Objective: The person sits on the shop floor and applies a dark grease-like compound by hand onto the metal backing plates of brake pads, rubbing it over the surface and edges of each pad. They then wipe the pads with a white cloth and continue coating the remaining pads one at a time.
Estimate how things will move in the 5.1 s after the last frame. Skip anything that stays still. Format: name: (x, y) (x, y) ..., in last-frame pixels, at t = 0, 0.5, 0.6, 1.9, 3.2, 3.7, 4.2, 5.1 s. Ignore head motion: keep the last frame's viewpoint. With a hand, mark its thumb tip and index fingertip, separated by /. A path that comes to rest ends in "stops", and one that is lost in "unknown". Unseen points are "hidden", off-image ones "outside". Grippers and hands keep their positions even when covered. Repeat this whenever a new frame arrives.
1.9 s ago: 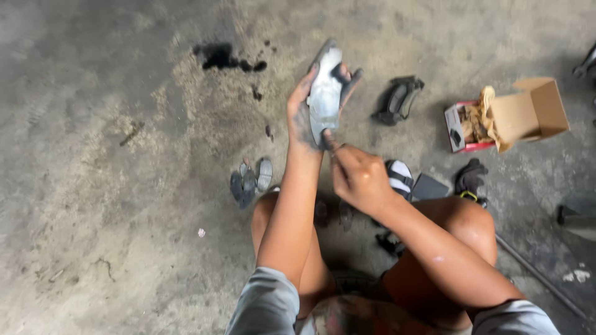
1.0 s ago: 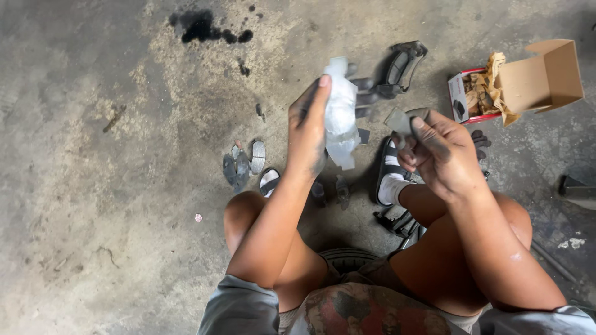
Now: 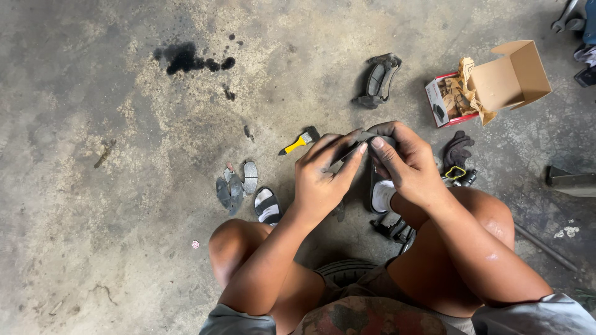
gray metal brake pad shim: (345, 154) (324, 140) (316, 137) (360, 166) (349, 158) (355, 184) (345, 194) (328, 196)
small folded sandpaper piece: (369, 138) (366, 137) (363, 134) (385, 169) (357, 190) (349, 220) (348, 207) (319, 231)
left hand: (360, 148)/(357, 133) (346, 141)/(344, 137) (337, 134)/(337, 128) (380, 185)/(378, 171) (331, 133)/(367, 139) (331, 172)/(351, 159) (334, 165)/(356, 158) (315, 166)/(350, 152)
right hand: (376, 143)/(370, 144) (380, 142)/(379, 145) (385, 137)/(385, 140) (391, 175)/(388, 174) (380, 213)/(363, 190) (383, 229)/(351, 218) (368, 227)/(346, 210) (351, 238)/(326, 227)

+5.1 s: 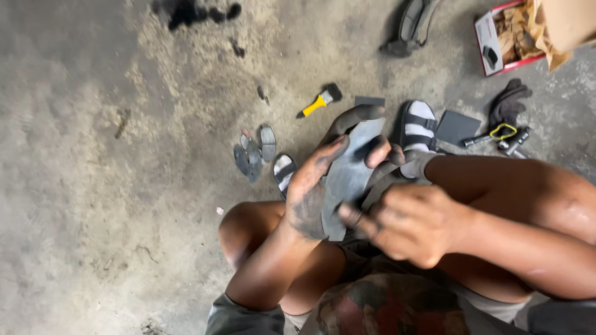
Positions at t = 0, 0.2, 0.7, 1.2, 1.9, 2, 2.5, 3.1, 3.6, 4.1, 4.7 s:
gray metal brake pad shim: (351, 177) (354, 174) (353, 158) (350, 159) (354, 160) (350, 154) (346, 149) (355, 147) (362, 147) (353, 147) (356, 143)
small folded sandpaper piece: (342, 211) (338, 215) (345, 199) (338, 194) (341, 194) (354, 164) (353, 157) (347, 182) (357, 166) (369, 147) (339, 196)
left hand: (336, 143)/(378, 125) (348, 132)/(382, 144) (331, 122)/(370, 125) (341, 122)/(375, 123) (342, 117)/(373, 133) (339, 117)/(372, 129) (337, 107)/(371, 122) (345, 106)/(381, 107) (350, 109)/(375, 102) (335, 113)/(357, 106) (347, 111)/(377, 109)
right hand: (377, 218)/(349, 208) (379, 223)/(352, 206) (377, 204)/(357, 192) (373, 203)/(353, 193) (375, 200)/(352, 184) (380, 186)/(353, 172) (374, 181)/(350, 165) (385, 194)/(353, 173) (381, 185)/(358, 163) (386, 168)/(370, 150) (386, 203)/(360, 189)

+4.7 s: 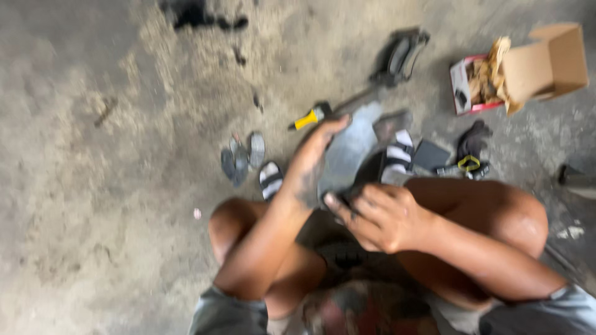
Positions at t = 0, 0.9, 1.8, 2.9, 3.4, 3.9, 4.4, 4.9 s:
gray metal brake pad shim: (347, 152) (338, 148) (358, 144) (363, 155) (365, 165) (359, 167) (359, 164) (364, 163)
small folded sandpaper piece: (327, 198) (402, 132) (347, 180) (353, 162) (352, 169) (360, 146) (357, 154) (353, 163)
left hand: (342, 121)/(368, 123) (345, 115)/(387, 115) (336, 122)/(357, 105) (348, 134)/(376, 121) (356, 138)/(381, 136) (341, 132)/(368, 129) (354, 131)/(377, 130) (364, 133)/(386, 135)
right hand: (370, 209)/(348, 192) (414, 154)/(408, 129) (365, 199)/(348, 180) (363, 197)/(346, 175) (370, 197)/(345, 181) (372, 186)/(352, 163) (380, 189)/(351, 169) (380, 190)/(351, 171)

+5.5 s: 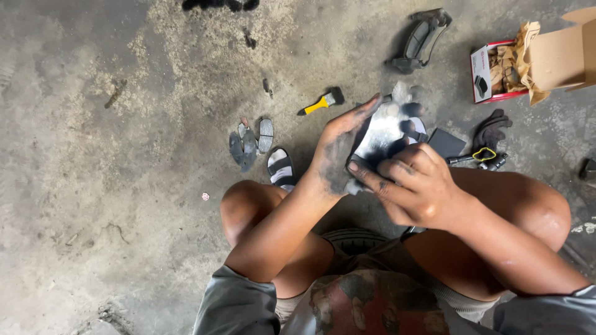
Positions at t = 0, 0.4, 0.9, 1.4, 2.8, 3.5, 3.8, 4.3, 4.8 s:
gray metal brake pad shim: (378, 137) (379, 140) (377, 141) (371, 134) (362, 129) (354, 124) (345, 123) (337, 118) (324, 117)
small folded sandpaper piece: (352, 165) (353, 168) (352, 172) (349, 182) (343, 166) (344, 157) (334, 178) (335, 167) (337, 168)
left hand: (361, 107)/(401, 100) (366, 111)/(407, 108) (368, 112)/(404, 108) (366, 101)/(402, 108) (349, 91)/(375, 94) (333, 82)/(365, 84) (322, 82)/(359, 70) (310, 81)/(345, 64) (286, 90)/(315, 63)
right hand: (386, 184)/(359, 166) (387, 186)/(359, 164) (390, 183)/(361, 166) (390, 191)/(360, 172) (374, 196)/(347, 172) (374, 193)/(346, 167) (372, 202)/(344, 171) (372, 189)/(344, 161) (369, 198)/(346, 162)

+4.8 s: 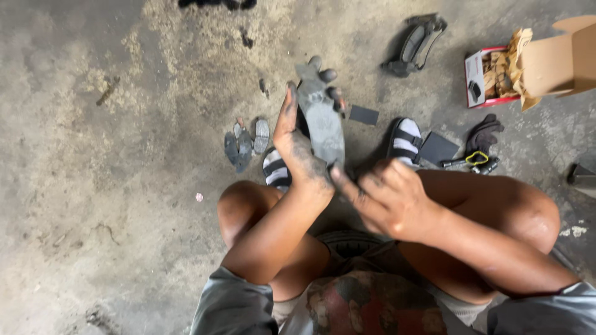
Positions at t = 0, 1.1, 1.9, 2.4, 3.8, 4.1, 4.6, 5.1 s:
gray metal brake pad shim: (321, 119) (354, 132) (358, 133) (353, 132) (354, 132) (350, 125) stops
small folded sandpaper piece: (333, 170) (342, 178) (346, 158) (348, 152) (363, 116) (362, 128) (354, 142) (363, 128)
left hand: (284, 91)/(313, 65) (327, 105)/(343, 91) (336, 116)/(352, 106) (341, 109)/(357, 99) (345, 100)/(358, 92) (334, 87)/(355, 100) (328, 87)/(361, 82) (324, 96)/(356, 83)
right hand: (365, 200)/(343, 164) (383, 190)/(355, 169) (374, 184)/(355, 155) (374, 181)/(358, 146) (375, 167)/(360, 130) (373, 160)/(361, 127) (373, 159)/(364, 129) (375, 149)/(372, 122)

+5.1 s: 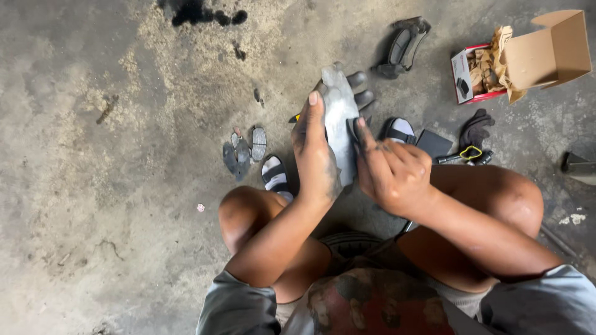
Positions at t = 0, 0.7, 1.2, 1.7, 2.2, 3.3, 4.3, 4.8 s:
gray metal brake pad shim: (339, 125) (333, 128) (342, 131) (345, 127) (353, 130) (348, 163) (352, 159) (354, 159)
small folded sandpaper piece: (355, 128) (353, 131) (359, 120) (360, 121) (340, 147) (355, 147) (357, 140) (360, 135)
left hand: (315, 100)/(345, 86) (301, 108)/(323, 80) (312, 108)/(332, 85) (318, 103)/(335, 84) (341, 105)/(355, 94) (355, 132)/(369, 128) (355, 115)/(366, 123) (353, 114)/(357, 127)
right hand: (368, 148)/(363, 122) (369, 155)/(366, 132) (371, 148)/(365, 123) (368, 147)/(365, 122) (375, 170)/(351, 141) (388, 171)/(362, 142) (388, 171)/(362, 144) (393, 157)/(368, 136)

